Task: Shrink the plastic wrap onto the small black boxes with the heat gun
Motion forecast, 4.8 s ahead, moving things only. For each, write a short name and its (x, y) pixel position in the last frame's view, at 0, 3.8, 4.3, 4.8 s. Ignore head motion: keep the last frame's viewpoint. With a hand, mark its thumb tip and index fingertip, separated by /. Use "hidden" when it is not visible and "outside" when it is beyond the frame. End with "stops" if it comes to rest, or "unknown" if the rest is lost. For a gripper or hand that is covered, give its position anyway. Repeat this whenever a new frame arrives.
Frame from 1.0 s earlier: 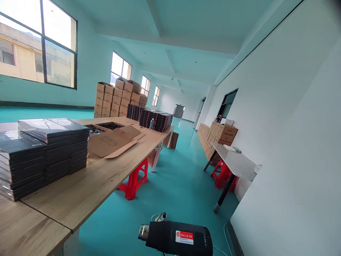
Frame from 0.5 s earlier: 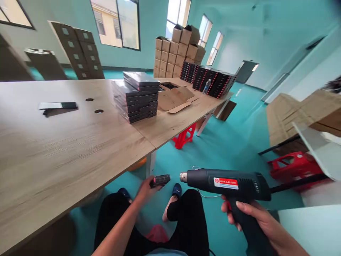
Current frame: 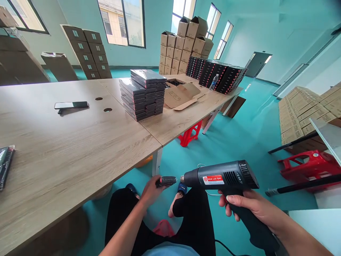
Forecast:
black heat gun: (226, 181) (196, 184) (225, 188) (212, 192)
small black wrapped box: hidden (159, 186) (166, 182) (165, 179)
right hand: (226, 194)/(219, 196) (196, 199)/(193, 201) (223, 194)/(216, 194) (209, 207)/(203, 208)

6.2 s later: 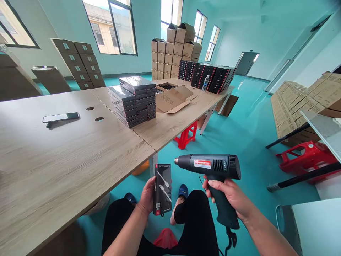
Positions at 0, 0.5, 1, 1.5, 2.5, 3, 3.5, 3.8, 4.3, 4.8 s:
black heat gun: (212, 170) (206, 184) (208, 185) (202, 193) (210, 164) (200, 169) (202, 195) (206, 197) (270, 206) (227, 197)
small black wrapped box: (163, 188) (161, 187) (159, 181) (153, 173) (162, 183) (162, 187) (157, 172) (153, 168) (174, 160) (167, 168)
left hand: (158, 177)/(166, 178) (155, 177)/(162, 177) (151, 172)/(158, 173) (145, 167)/(154, 163) (157, 172)/(164, 175) (157, 170)/(167, 172) (150, 163)/(160, 162) (146, 158)/(156, 155) (166, 151)/(172, 152) (160, 162)/(166, 161)
right hand: (208, 182)/(203, 181) (206, 202)/(203, 207) (207, 205)/(203, 209) (203, 208)/(197, 209) (204, 177)/(200, 175) (197, 183)/(193, 185) (206, 214)/(203, 217) (206, 216)/(202, 219) (264, 220)/(250, 208) (227, 210)/(218, 209)

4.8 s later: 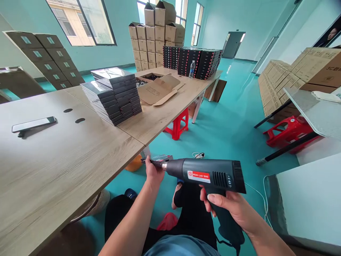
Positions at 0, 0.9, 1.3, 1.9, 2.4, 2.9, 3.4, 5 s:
black heat gun: (210, 178) (202, 176) (220, 178) (208, 183) (191, 160) (185, 156) (187, 194) (176, 184)
small black wrapped box: (157, 161) (152, 166) (155, 170) (157, 178) (157, 186) (154, 186) (150, 182) (152, 176)
left hand: (150, 156)/(156, 154) (146, 163)/(147, 160) (151, 172)/(152, 166) (154, 181)/(153, 178) (153, 187)/(153, 183) (152, 184)/(153, 182) (146, 175)/(149, 177) (147, 170)/(155, 170)
right hand: (209, 190)/(203, 191) (201, 187)/(195, 184) (220, 191)/(213, 189) (208, 196)/(202, 194) (188, 171)/(185, 172) (182, 167)/(181, 168) (192, 213)/(191, 215) (180, 195)/(182, 200)

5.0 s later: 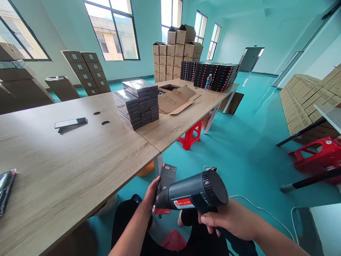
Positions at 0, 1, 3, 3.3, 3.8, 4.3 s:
black heat gun: (196, 196) (208, 164) (226, 189) (212, 188) (228, 193) (232, 203)
small black wrapped box: (166, 183) (164, 186) hidden (160, 180) (159, 184) (165, 184)
right hand: (201, 209)/(201, 215) (202, 178)/(200, 179) (220, 211)/(213, 209) (211, 208)/(207, 213) (227, 204)/(219, 202) (235, 221)/(227, 218)

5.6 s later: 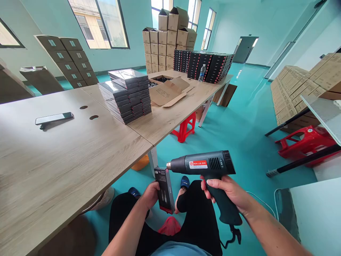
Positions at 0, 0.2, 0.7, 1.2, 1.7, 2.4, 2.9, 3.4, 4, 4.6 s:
black heat gun: (208, 169) (207, 172) (200, 178) (189, 182) (202, 180) (193, 177) (202, 180) (207, 174) (190, 188) (194, 179)
small black wrapped box: (165, 190) (163, 187) (158, 180) (154, 182) (158, 180) (158, 179) (155, 176) (155, 179) (156, 184) (158, 183)
left hand: (161, 189)/(163, 185) (159, 187)/(161, 183) (157, 185)/(161, 177) (155, 185)/(158, 178) (152, 182)/(155, 176) (153, 183)/(155, 176) (151, 182)/(154, 174) (151, 182)/(154, 178) (152, 172)/(163, 175) (154, 172)/(161, 175)
right hand: (206, 179)/(200, 179) (209, 188)/(204, 189) (202, 193)/(197, 194) (192, 200)/(191, 205) (200, 192)/(199, 197) (192, 196)/(191, 201) (203, 192)/(199, 194) (202, 188)/(197, 188) (195, 207)/(193, 209) (195, 191)/(192, 191)

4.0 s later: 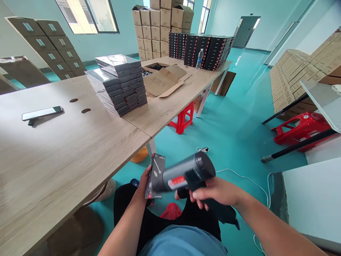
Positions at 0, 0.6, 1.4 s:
black heat gun: (189, 178) (193, 169) (196, 174)
left hand: (151, 164)/(162, 166) (152, 164)/(160, 167) (144, 169)/(150, 166)
right hand: (195, 196)/(193, 197) (194, 180)/(191, 181) (192, 189)/(190, 190)

